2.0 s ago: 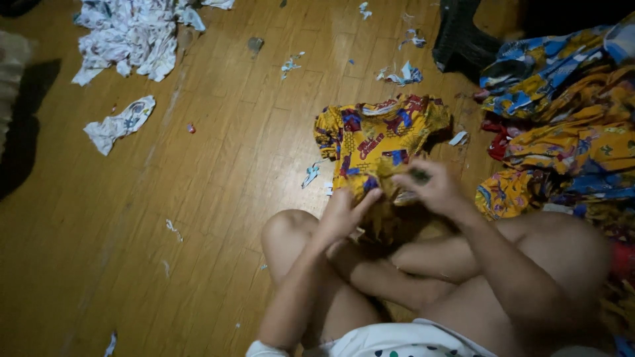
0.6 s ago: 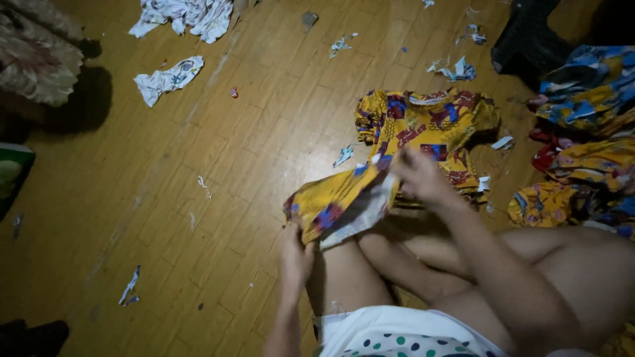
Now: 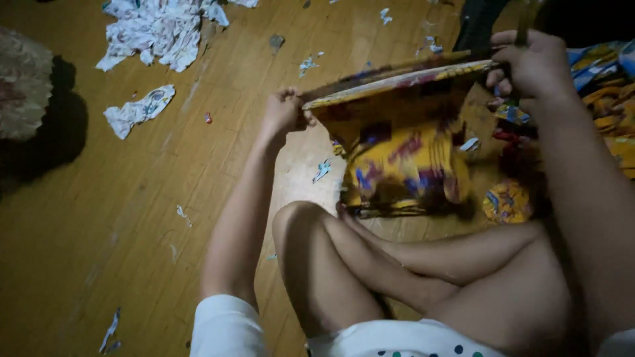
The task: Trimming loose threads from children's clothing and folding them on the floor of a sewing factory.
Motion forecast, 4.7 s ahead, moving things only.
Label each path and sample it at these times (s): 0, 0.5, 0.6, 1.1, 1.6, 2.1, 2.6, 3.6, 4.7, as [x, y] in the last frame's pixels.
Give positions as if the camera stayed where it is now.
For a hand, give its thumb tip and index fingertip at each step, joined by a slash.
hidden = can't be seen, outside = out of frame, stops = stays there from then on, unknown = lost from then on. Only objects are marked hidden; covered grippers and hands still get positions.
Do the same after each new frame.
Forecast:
green thread snips: hidden hidden [465, 84] [570, 16] [483, 174] hidden hidden outside hidden
yellow Spider-Man shirt: [402, 134] [401, 147] [431, 156] [429, 105] [406, 151] [400, 152] [401, 140] stops
left hand: [298, 98]/[300, 96] [408, 86]/[409, 36] [425, 89]/[421, 38] [334, 86]/[340, 76] [345, 199]/[357, 195] [370, 200]/[367, 196] [358, 199]/[361, 192] stops
right hand: [499, 52]/[495, 42] [467, 102]/[462, 29] [438, 111]/[438, 56] [532, 24]/[540, 18] [478, 189]/[471, 176] [487, 192]/[493, 192] [629, 123]/[616, 120] [629, 97]/[626, 100] unknown

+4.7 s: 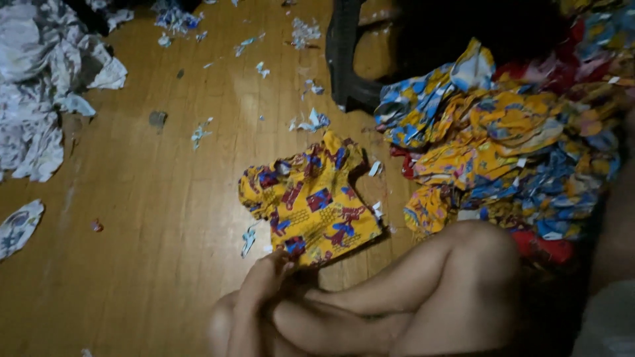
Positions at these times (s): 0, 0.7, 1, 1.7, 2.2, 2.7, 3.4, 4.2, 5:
green thread snips: hidden hidden hidden [370, 222] [335, 270] [343, 236] [346, 225] hidden hidden
yellow Spider-Man shirt: hidden hidden [400, 199] [271, 271] outside [288, 338] [280, 317] stops
left hand: [291, 265]/[290, 260] [304, 238]/[304, 231] [325, 222]/[297, 181] outside [224, 290]/[228, 284] [294, 257]/[291, 259] [270, 268]/[266, 264] [263, 287]/[257, 279] [259, 291]/[257, 286]

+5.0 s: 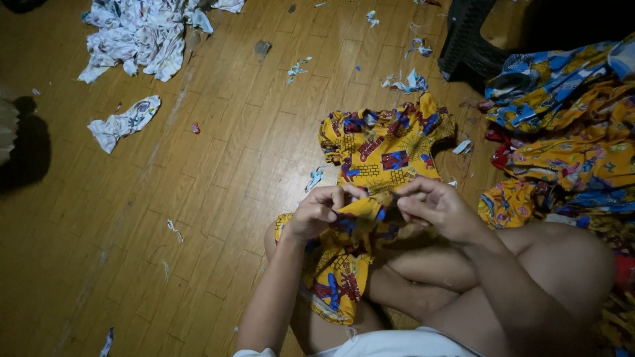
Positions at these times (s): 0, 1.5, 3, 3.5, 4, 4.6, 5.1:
green thread snips: hidden [431, 191] [427, 175] [416, 178] [414, 178] [421, 174] [426, 180]
yellow Spider-Man shirt: [342, 248] [349, 247] [382, 198] [386, 196] [386, 196] [384, 203] [416, 212]
left hand: [331, 218]/[329, 214] [381, 204]/[377, 212] [362, 168]/[373, 168] [368, 168]/[369, 176] [368, 164]/[370, 166] [379, 173]/[368, 185] [349, 215]/[354, 220]
right hand: [402, 205]/[397, 194] [406, 209]/[407, 197] [413, 172]/[421, 159] [399, 184]/[407, 168] [401, 183]/[406, 172] [400, 182]/[407, 171] [472, 162]/[472, 153]

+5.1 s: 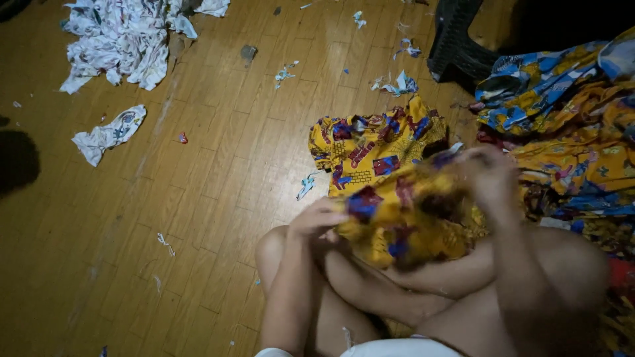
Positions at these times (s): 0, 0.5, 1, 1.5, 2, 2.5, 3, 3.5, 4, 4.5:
green thread snips: [421, 184] [426, 189] [414, 187] [420, 177] [407, 188] [407, 188] [407, 189] [409, 190] [409, 190] [415, 185]
yellow Spider-Man shirt: [412, 218] [390, 216] [390, 215] [386, 200] [379, 205] stops
left hand: [343, 223]/[349, 228] [374, 205]/[371, 209] [380, 195]/[379, 193] [363, 175]/[370, 172] [380, 187]/[364, 178] [384, 194]/[374, 194] [382, 192]/[372, 188] [386, 194]/[374, 190] [380, 188]/[365, 191] [386, 191]/[368, 192]
right hand: [467, 165]/[467, 156] [405, 212]/[403, 195] [397, 194]/[403, 196] [405, 178]/[411, 166] [391, 194]/[397, 179] [393, 194]/[396, 182] [394, 196]/[396, 183] [398, 193]/[398, 184] [396, 200]/[398, 185] [400, 190]/[403, 180]

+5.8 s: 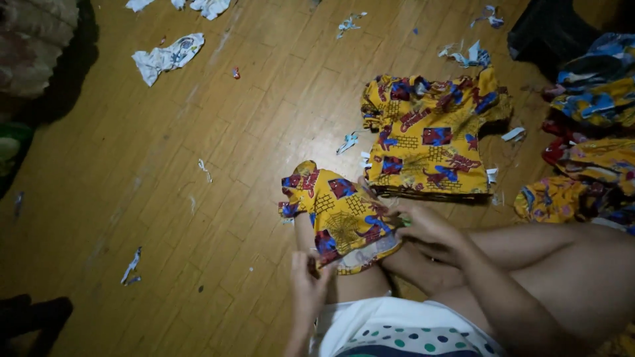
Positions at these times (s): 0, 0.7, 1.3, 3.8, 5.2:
yellow Spider-Man shirt: [339, 218] [448, 96] [443, 138] [481, 122] [481, 122]
left hand: [331, 266]/[320, 262] [333, 73]/[344, 43] [359, 166]/[367, 151] [416, 168]/[417, 159] [422, 170]/[422, 164]
right hand: [403, 233]/[390, 211] [602, 35]/[601, 17] [508, 189]/[516, 193] outside outside

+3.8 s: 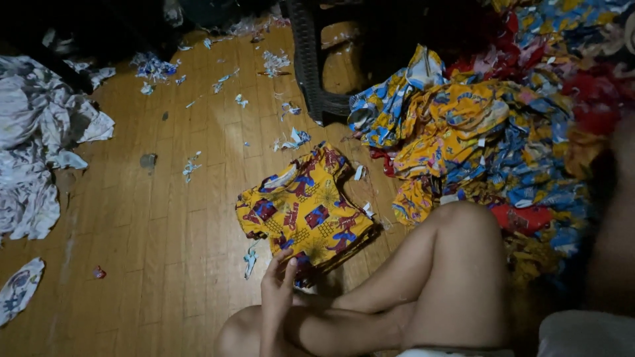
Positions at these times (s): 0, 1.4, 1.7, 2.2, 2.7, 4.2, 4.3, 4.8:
green thread snips: hidden hidden hidden hidden [468, 106] [330, 220] [331, 213] [329, 234]
yellow cartoon-print garment: hidden [454, 120] [454, 120] [443, 126] [425, 144] stops
left hand: [293, 263]/[292, 252] [298, 262]/[297, 254] [301, 264]/[301, 255] [301, 263]/[299, 254] [297, 264]/[298, 255] [310, 254]/[307, 251] [303, 244]/[300, 262] [293, 237]/[284, 237]
right hand: [611, 95]/[626, 74] [505, 200]/[500, 171] [430, 163]/[426, 162] [458, 131]/[444, 110] [454, 112]/[459, 103] [319, 238]/[316, 226] [322, 226]/[322, 222] [324, 258]/[335, 251]

